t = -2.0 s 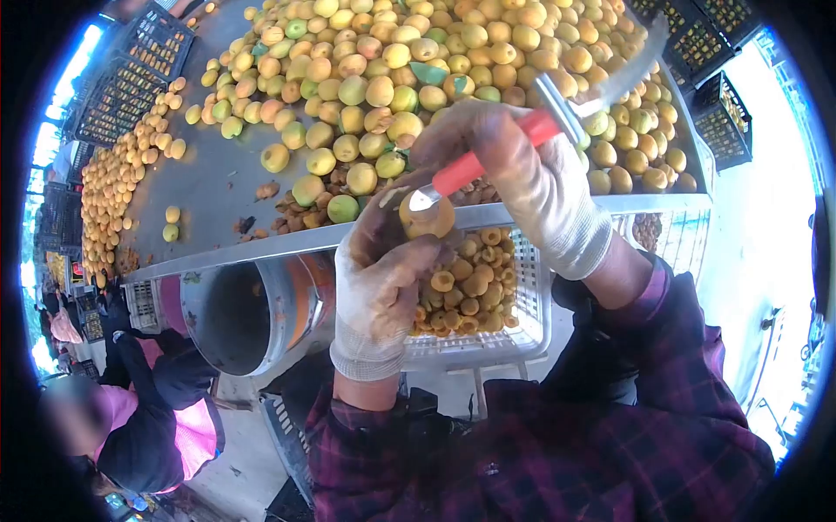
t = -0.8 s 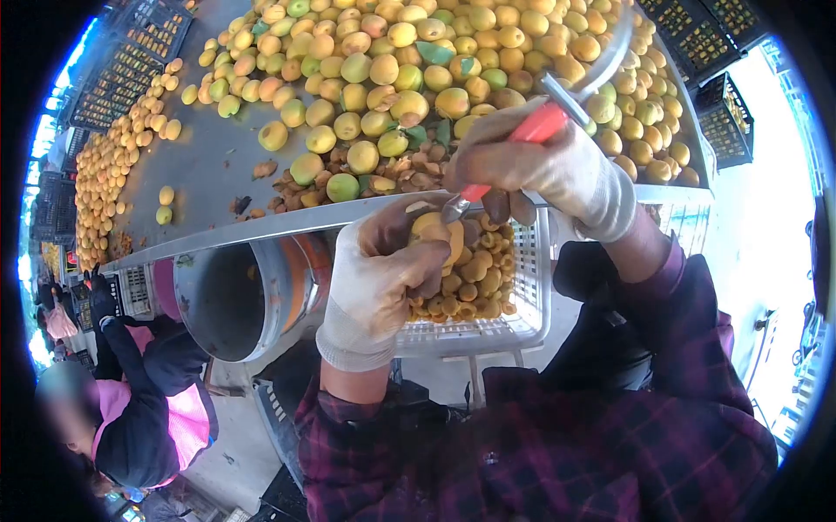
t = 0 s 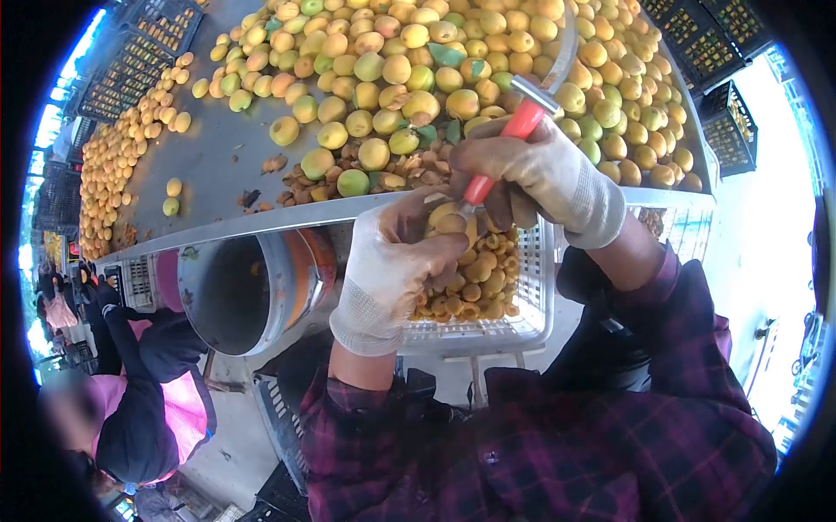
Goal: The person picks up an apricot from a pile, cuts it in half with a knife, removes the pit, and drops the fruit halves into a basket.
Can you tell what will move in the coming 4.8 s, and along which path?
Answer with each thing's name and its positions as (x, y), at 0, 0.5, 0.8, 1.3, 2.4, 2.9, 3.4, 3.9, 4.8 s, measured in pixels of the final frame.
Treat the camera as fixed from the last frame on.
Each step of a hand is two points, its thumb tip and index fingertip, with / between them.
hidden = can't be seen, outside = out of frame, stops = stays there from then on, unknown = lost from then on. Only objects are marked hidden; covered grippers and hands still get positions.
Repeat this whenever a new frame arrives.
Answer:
red-handled curved knife: (533, 104) (506, 127) (541, 60) (452, 88) (472, 103) (493, 113) (637, 79) (628, 118) (474, 87)
yellow-orange apricot: (451, 226) (437, 208) (423, 179) (420, 173) hidden hidden hidden hidden hidden
yellow-orange apricot: (614, 147) (614, 147) (614, 147) (614, 147) (614, 147) (614, 147) (614, 147) (626, 142) (455, 146)
left hand: (461, 242)/(460, 196) (458, 223)/(451, 183) (442, 191)/(433, 163) (436, 181)/(406, 145) (526, 359)/(558, 316) (620, 365)/(640, 346) (601, 322)/(581, 302) (545, 256)/(553, 222) (464, 171)/(448, 108)
right hand: (475, 154)/(463, 171) (469, 118)/(449, 150) (465, 80)/(454, 80) (419, 123)/(452, 108) (490, 126)/(496, 118) (503, 143)/(511, 125) (619, 96)/(632, 94) (624, 142)/(635, 135) (467, 137)/(465, 136)

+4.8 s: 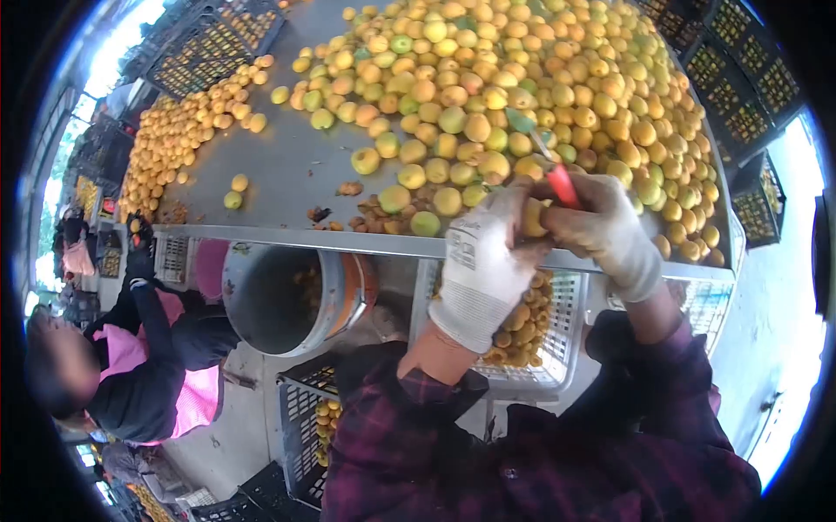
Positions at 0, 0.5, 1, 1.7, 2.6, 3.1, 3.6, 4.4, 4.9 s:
red-handled curved knife: (554, 170) (582, 142) (557, 230) (559, 253) (517, 255) (494, 242) (490, 251) (519, 215) (513, 238)
yellow-orange apricot: (533, 217) (514, 198) (497, 220) (495, 238) (482, 231) (465, 216) (473, 219) (508, 252) (523, 256)
left hand: (535, 237)/(532, 183) (532, 222)/(522, 168) (521, 237)/(523, 174) (512, 258)/(524, 191) (480, 190)/(481, 154) (457, 195)/(466, 175) (477, 211)/(487, 185) (515, 276)/(520, 210) (505, 296)/(518, 236)
right hand: (544, 212)/(539, 208) (573, 160)/(574, 160) (580, 239)/(560, 277) (582, 256)/(573, 310) (531, 262)/(512, 298) (487, 255)/(481, 257) (516, 239)/(494, 314) (517, 262)/(509, 249) (538, 280)/(529, 269)

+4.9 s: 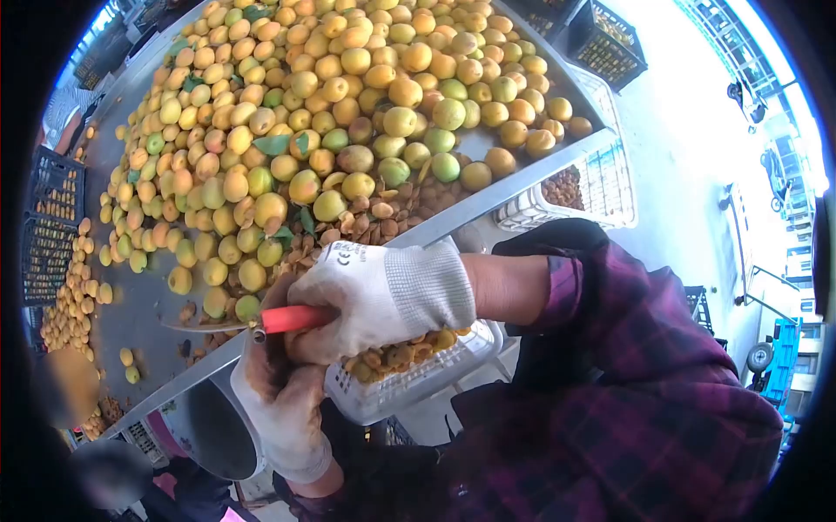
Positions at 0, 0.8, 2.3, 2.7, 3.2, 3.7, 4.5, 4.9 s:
red-handled curved knife: (265, 321) (289, 259) (325, 232) (309, 213) (272, 297) (449, 89) (430, 118) (335, 180)
yellow-orange apricot: (298, 322) (326, 310) (250, 311) (268, 299) (329, 303) (389, 305) hidden hidden
yellow-orange apricot: hidden hidden hidden hidden hidden hidden (376, 205) (247, 298)
left hand: (312, 368)/(289, 296) (332, 327)/(310, 277) (243, 323)/(236, 295) (248, 312)/(249, 288) (299, 303)/(298, 283) (377, 314)/(379, 280) (399, 312)/(330, 235) (267, 320)/(240, 267)
right hand: (311, 351)/(315, 327) (306, 300)/(304, 289) (287, 268)/(282, 256) (303, 189)/(288, 207) (275, 296)/(274, 281) (448, 114)/(462, 105) (405, 195)/(382, 163) (289, 182)/(292, 189)

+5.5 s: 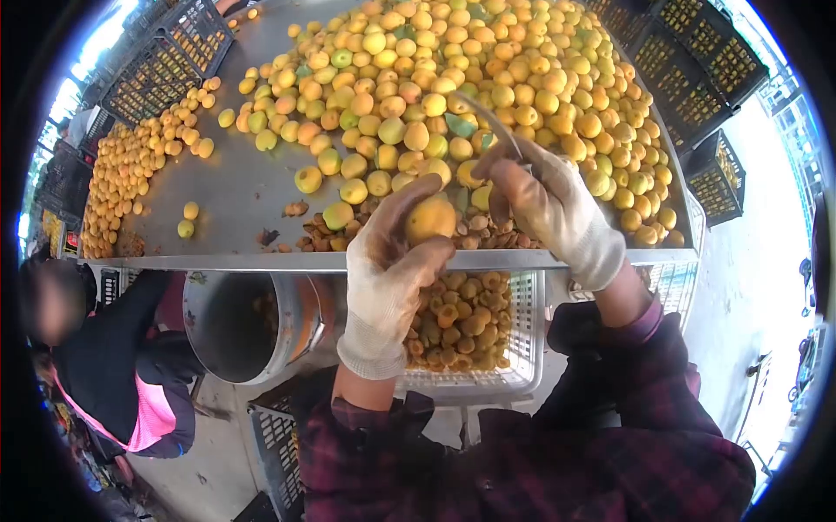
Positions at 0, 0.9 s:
red-handled curved knife: (516, 154) (497, 278)
yellow-orange apricot: (430, 219) (448, 286)
left hand: (448, 243)/(431, 186) (466, 303)/(461, 272)
right hand: (503, 163)/(484, 164) (502, 295)/(497, 283)

